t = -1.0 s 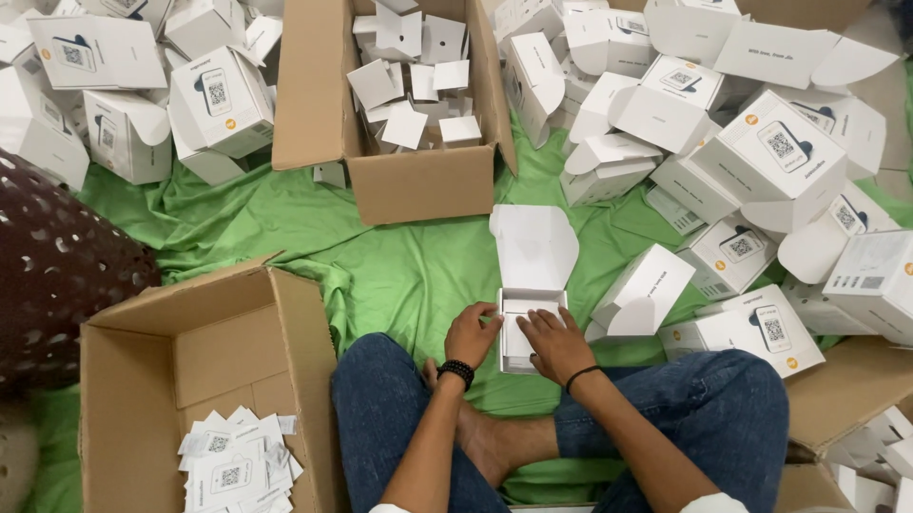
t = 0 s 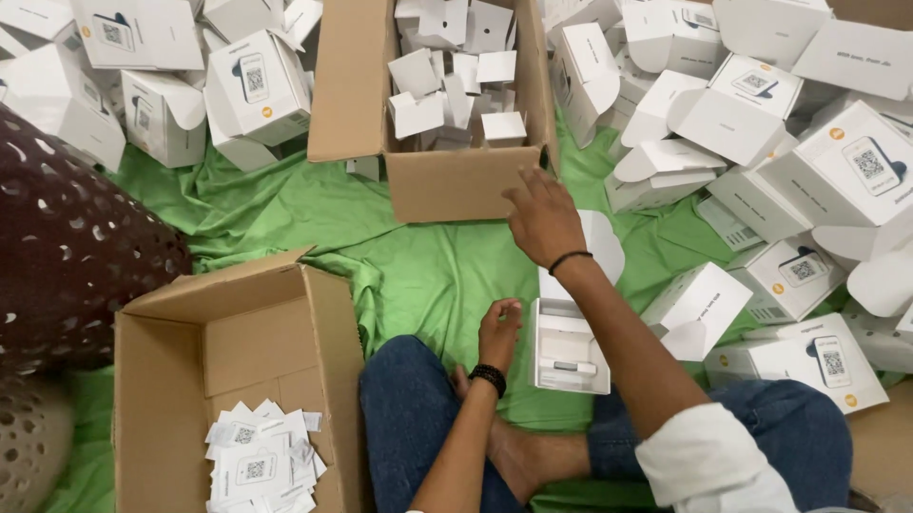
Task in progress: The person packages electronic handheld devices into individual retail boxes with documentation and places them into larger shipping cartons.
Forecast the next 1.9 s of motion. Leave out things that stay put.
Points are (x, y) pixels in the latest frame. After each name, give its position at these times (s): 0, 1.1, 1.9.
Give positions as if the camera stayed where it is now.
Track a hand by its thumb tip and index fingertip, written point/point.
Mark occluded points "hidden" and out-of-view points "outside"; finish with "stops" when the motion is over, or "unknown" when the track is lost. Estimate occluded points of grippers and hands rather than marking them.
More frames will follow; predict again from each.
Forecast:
open white retail box: (573, 316) (603, 321) (619, 324)
white cardboard tray insert: (568, 353) outside outside
left hand: (517, 305)/(519, 303) (678, 359)/(676, 339) (624, 346)/(626, 330)
right hand: (512, 215)/(507, 192) (888, 393)/(907, 375) (690, 366)/(690, 338)

